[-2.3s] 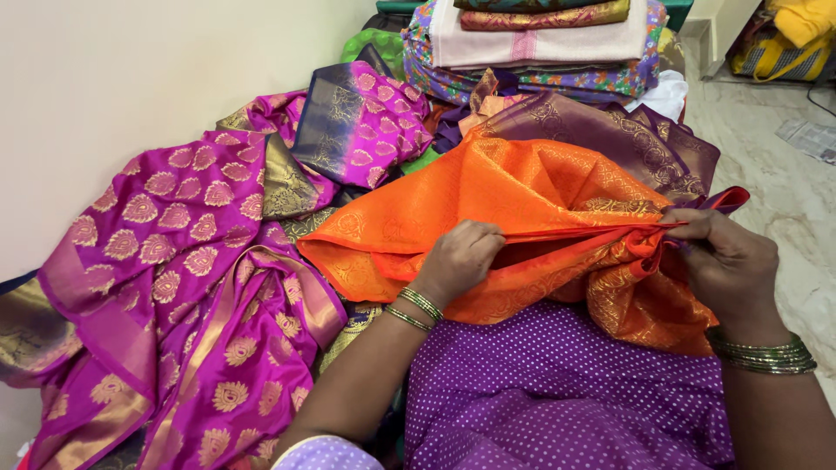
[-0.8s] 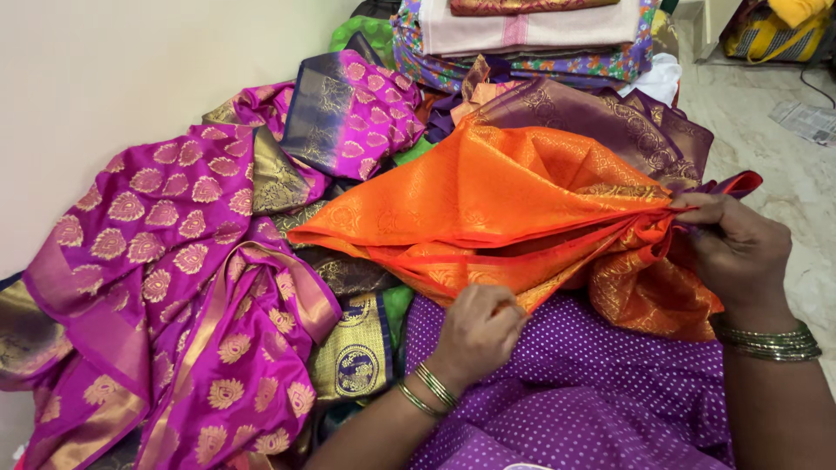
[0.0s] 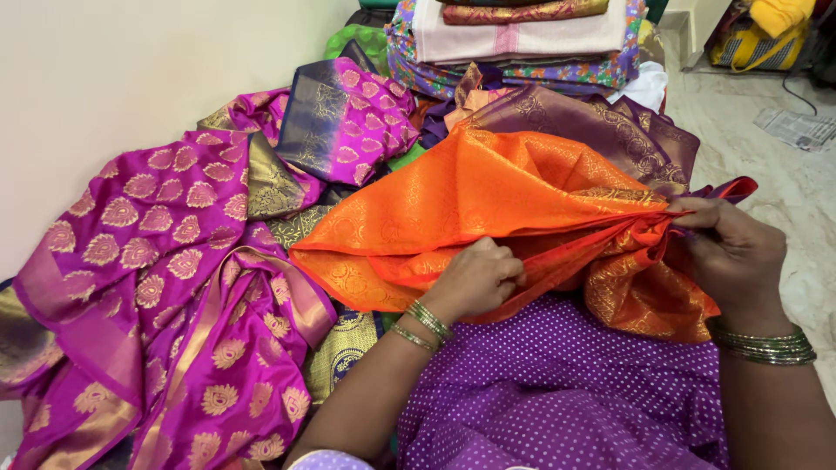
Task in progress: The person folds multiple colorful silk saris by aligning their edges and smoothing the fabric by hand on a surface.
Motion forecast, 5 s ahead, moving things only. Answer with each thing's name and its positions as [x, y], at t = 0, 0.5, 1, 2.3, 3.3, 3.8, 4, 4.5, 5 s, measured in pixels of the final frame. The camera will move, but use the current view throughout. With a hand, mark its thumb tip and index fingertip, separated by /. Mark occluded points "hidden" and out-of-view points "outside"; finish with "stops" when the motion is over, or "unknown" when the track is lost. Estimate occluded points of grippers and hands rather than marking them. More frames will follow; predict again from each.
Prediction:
left hand: [511, 286]/[515, 284] [504, 284]/[523, 277] [517, 280]/[507, 274] [504, 240]/[507, 233] [500, 235]/[500, 230] [496, 236]/[495, 233] [497, 233]/[494, 235] [492, 241]/[494, 234] [502, 247]/[504, 241]
right hand: [683, 225]/[678, 226] [680, 224]/[677, 227] [677, 226]/[675, 225] [648, 191]/[646, 182] [655, 199]/[655, 189] [657, 201]/[656, 192] stops

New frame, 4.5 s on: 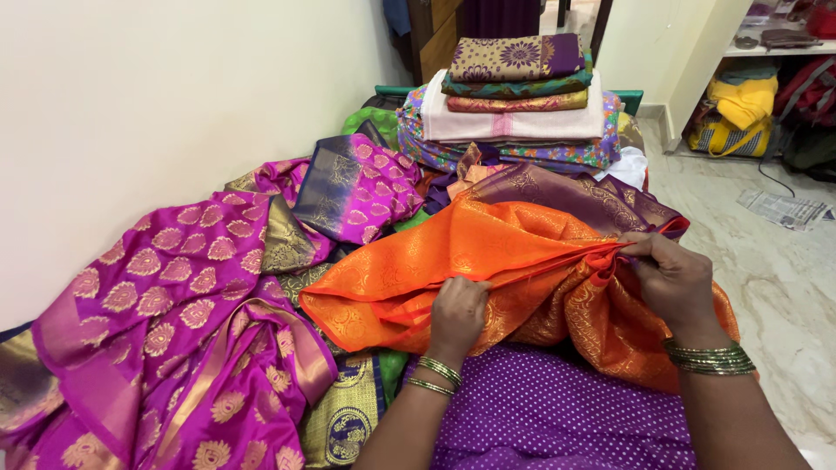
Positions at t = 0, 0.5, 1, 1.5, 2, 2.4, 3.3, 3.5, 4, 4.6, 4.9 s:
left hand: [485, 290]/[486, 284] [494, 296]/[495, 292] [496, 292]/[503, 275] [482, 274]/[484, 269] [486, 278]/[475, 279] [497, 289]/[503, 285] [532, 271]/[543, 255] [545, 283]/[562, 264] [548, 288]/[563, 274] [548, 278]/[550, 261] [436, 272]/[439, 267]
right hand: [632, 259]/[628, 249] [633, 256]/[629, 247] [636, 255]/[633, 246] [640, 253]/[638, 243] [649, 252]/[645, 243] [654, 250]/[649, 241] [574, 307]/[576, 294] [585, 290]/[579, 279] [584, 285]/[580, 279] [584, 283]/[582, 274] [599, 273]/[597, 266]

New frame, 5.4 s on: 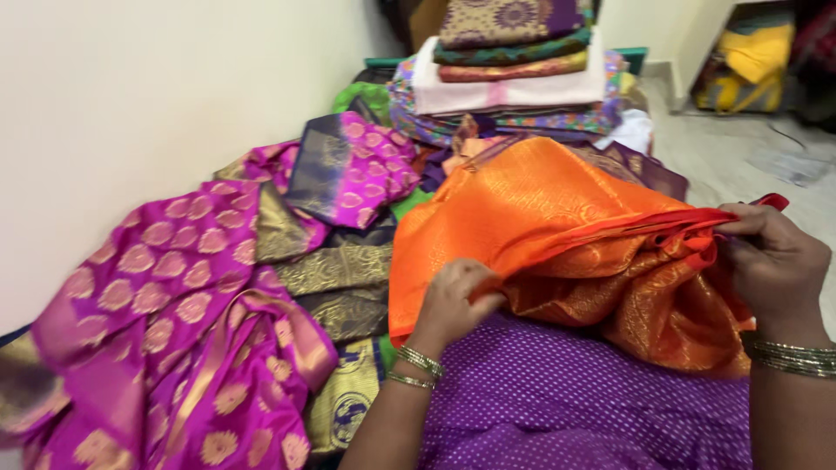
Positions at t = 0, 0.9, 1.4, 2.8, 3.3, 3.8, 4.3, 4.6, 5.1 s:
orange silk sari with purple and gold border: [568, 242] [597, 243] [593, 245] [584, 252] stops
left hand: [493, 294]/[489, 277] [547, 238]/[553, 236] [514, 217]/[527, 204] [489, 247]/[492, 250] [518, 262]/[514, 249] [476, 242]/[478, 234] [527, 260]/[525, 245] [506, 245]/[509, 238] [528, 244]/[523, 242]
right hand: [719, 236]/[717, 234] [727, 247]/[723, 241] [720, 248]/[714, 239] [717, 252]/[708, 241] [702, 250]/[696, 242] stops

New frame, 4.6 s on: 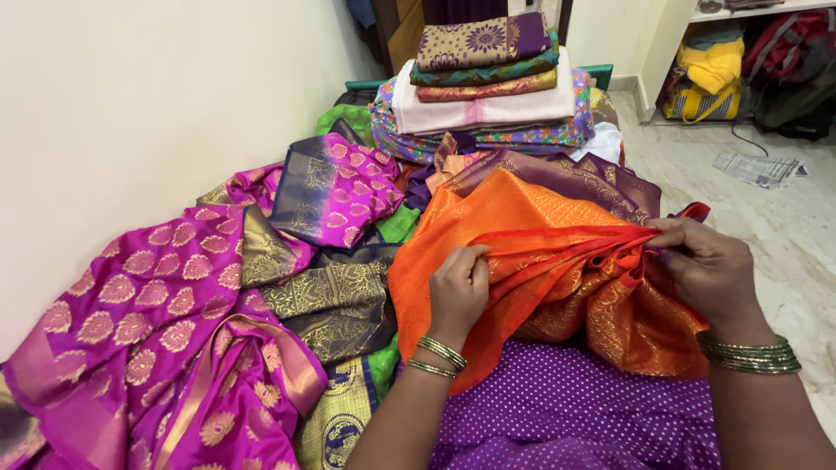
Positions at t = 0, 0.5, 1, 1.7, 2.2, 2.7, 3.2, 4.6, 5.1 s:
left hand: [482, 258]/[485, 251] [502, 256]/[498, 254] [496, 259]/[482, 259] [478, 258]/[474, 256] [479, 261]/[475, 254] [479, 265]/[489, 257] [504, 292]/[499, 276] [479, 274]/[468, 276] [463, 264]/[472, 247]

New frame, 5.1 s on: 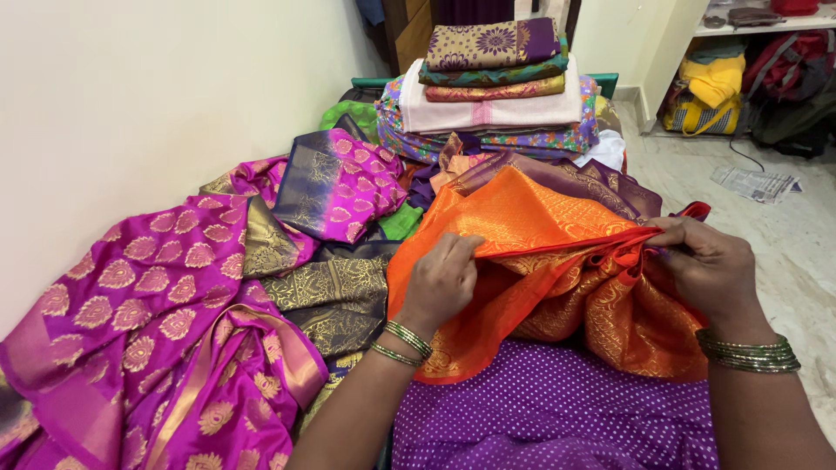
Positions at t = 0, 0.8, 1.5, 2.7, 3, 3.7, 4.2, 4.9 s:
left hand: [469, 259]/[478, 242] [467, 252]/[472, 240] [476, 276]/[479, 267] [465, 276]/[467, 275] [471, 280]/[481, 276] [504, 310]/[497, 306] [462, 280]/[455, 280] [478, 374]/[494, 352]
right hand: [659, 250]/[654, 242] [662, 247]/[658, 241] [663, 244]/[659, 237] [662, 244]/[656, 240] [660, 244]/[655, 240] [664, 236]/[660, 233] [656, 240]/[653, 236] [679, 238]/[678, 236]

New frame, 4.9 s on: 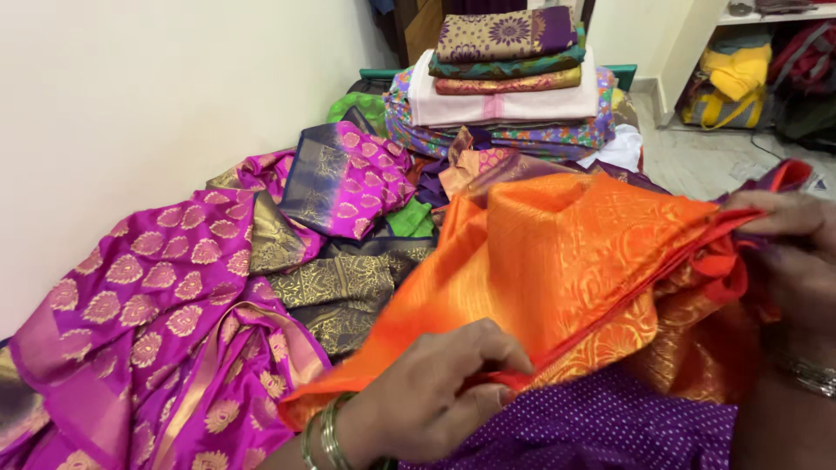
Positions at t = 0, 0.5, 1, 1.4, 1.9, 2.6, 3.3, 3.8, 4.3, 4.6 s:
orange silk sari with purple and gold border: [581, 274] [566, 285] [574, 296] [575, 295] [572, 294] [574, 295] [573, 297] [572, 296] stops
left hand: [496, 387]/[513, 365] [454, 299]/[465, 285] [509, 298]/[519, 287] [502, 331]/[508, 335] [500, 330]/[512, 328] [506, 336]/[519, 330] [510, 342]/[510, 330] [450, 339]/[452, 333] [440, 359]/[443, 350] [503, 402]/[520, 393]
right hand: [707, 244]/[706, 242] [581, 235]/[581, 226] [540, 326]/[527, 311] [516, 336]/[518, 332] [535, 344]/[526, 333] [534, 339]/[526, 345] [530, 343]/[521, 342] [536, 324]/[525, 321] [540, 316]/[527, 312] [537, 310]/[524, 305]

